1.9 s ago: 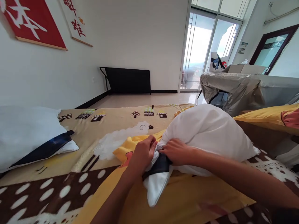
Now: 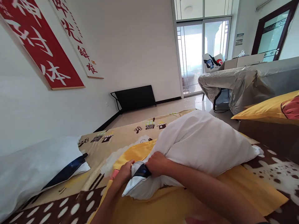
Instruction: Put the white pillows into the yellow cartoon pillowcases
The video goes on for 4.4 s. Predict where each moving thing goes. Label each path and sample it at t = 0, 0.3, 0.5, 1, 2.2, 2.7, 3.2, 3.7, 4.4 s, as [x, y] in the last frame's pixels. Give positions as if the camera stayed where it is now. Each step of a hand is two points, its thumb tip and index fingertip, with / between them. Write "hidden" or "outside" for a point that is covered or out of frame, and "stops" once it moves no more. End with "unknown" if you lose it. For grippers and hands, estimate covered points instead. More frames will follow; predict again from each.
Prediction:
white pillow with navy stripe: [199, 147] [197, 145] [196, 146] [198, 144] hidden [204, 146] [205, 155] [224, 147] [208, 140]
yellow cartoon pillowcase: [175, 202] [176, 201] [173, 205] [174, 210] [167, 214] [172, 219] [140, 217] [131, 219] [165, 196]
left hand: [135, 167]/[136, 168] [128, 185]/[131, 183] [123, 193]/[129, 190] [138, 154]/[139, 153] [148, 152]/[150, 153] [144, 161]/[146, 163] [133, 164]/[136, 164] [143, 134]/[145, 131] [135, 153]/[141, 147]
right hand: [151, 173]/[151, 169] [154, 171]/[153, 165] [153, 169]/[152, 163] [156, 175]/[157, 173] unknown

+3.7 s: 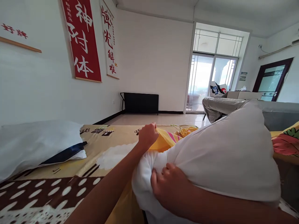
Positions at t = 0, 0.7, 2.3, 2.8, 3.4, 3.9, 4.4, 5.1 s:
white pillow with navy stripe: [217, 163] [201, 156] stops
yellow cartoon pillowcase: [128, 202] [160, 193] [170, 184] [160, 178] [161, 168] [159, 165] [156, 160] [152, 161]
left hand: [153, 133]/[154, 131] [143, 147]/[147, 144] [152, 151]/[151, 146] [147, 158]/[147, 161] [135, 147]/[135, 149] [133, 149]/[128, 154] [134, 161]/[136, 166] [143, 148]/[138, 152]
right hand: [158, 181]/[153, 171] [178, 125]/[179, 126] [172, 173]/[169, 173] [162, 189]/[152, 182] [175, 160]/[172, 157] [138, 159]/[138, 159] [152, 143]/[149, 141] [146, 145]/[141, 144]

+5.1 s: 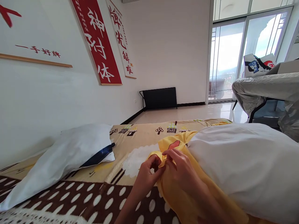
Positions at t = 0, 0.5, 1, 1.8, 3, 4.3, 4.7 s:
left hand: [165, 164]/[160, 168] [158, 166]/[155, 175] [156, 162]/[159, 160] [164, 169]/[164, 161] [162, 163]/[165, 159] [158, 170]/[156, 173] [154, 179]/[154, 176]
right hand: [170, 160]/[162, 159] [176, 165]/[174, 168] [180, 173]/[179, 176] [169, 162]/[169, 167] [166, 165]/[169, 171] [166, 166]/[168, 170] [167, 172]/[170, 176]

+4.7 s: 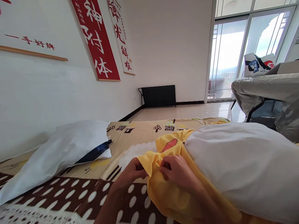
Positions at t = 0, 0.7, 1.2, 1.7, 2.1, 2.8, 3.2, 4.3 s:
yellow cartoon pillowcase: [180, 190] [180, 196] [181, 196] [179, 197] [179, 191] [180, 191] [180, 193] [179, 199]
right hand: [163, 171]/[166, 175] [171, 184]/[174, 189] [165, 183]/[164, 187] [161, 182]/[163, 187] [160, 167]/[163, 171] [160, 160]/[162, 165] [153, 173]/[150, 169] [164, 185]/[168, 188]

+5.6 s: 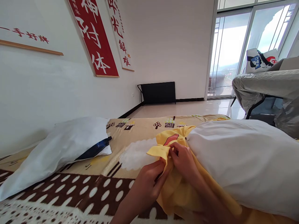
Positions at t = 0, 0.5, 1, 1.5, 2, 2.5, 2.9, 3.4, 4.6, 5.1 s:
left hand: [170, 173]/[163, 184] [171, 181]/[170, 189] unknown
right hand: [170, 150]/[168, 154] [163, 164]/[167, 169] [166, 161]/[168, 165] [164, 158]/[166, 163] [163, 156]/[167, 162] [162, 158]/[168, 164] [169, 154]/[170, 157] [159, 163]/[163, 165] [163, 158]/[168, 163] [169, 162]/[173, 167]

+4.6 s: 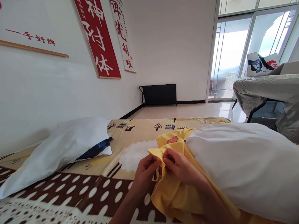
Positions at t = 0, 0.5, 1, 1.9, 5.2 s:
yellow cartoon pillowcase: [180, 190] [182, 189] [182, 189] [178, 192] [142, 200]
left hand: [160, 162]/[161, 163] [163, 165]/[163, 165] [167, 171]/[170, 173] [165, 166]/[164, 161] unknown
right hand: [163, 159]/[167, 164] [168, 164]/[172, 169] [169, 162]/[170, 166] [164, 159]/[169, 161] [148, 187]/[147, 183]

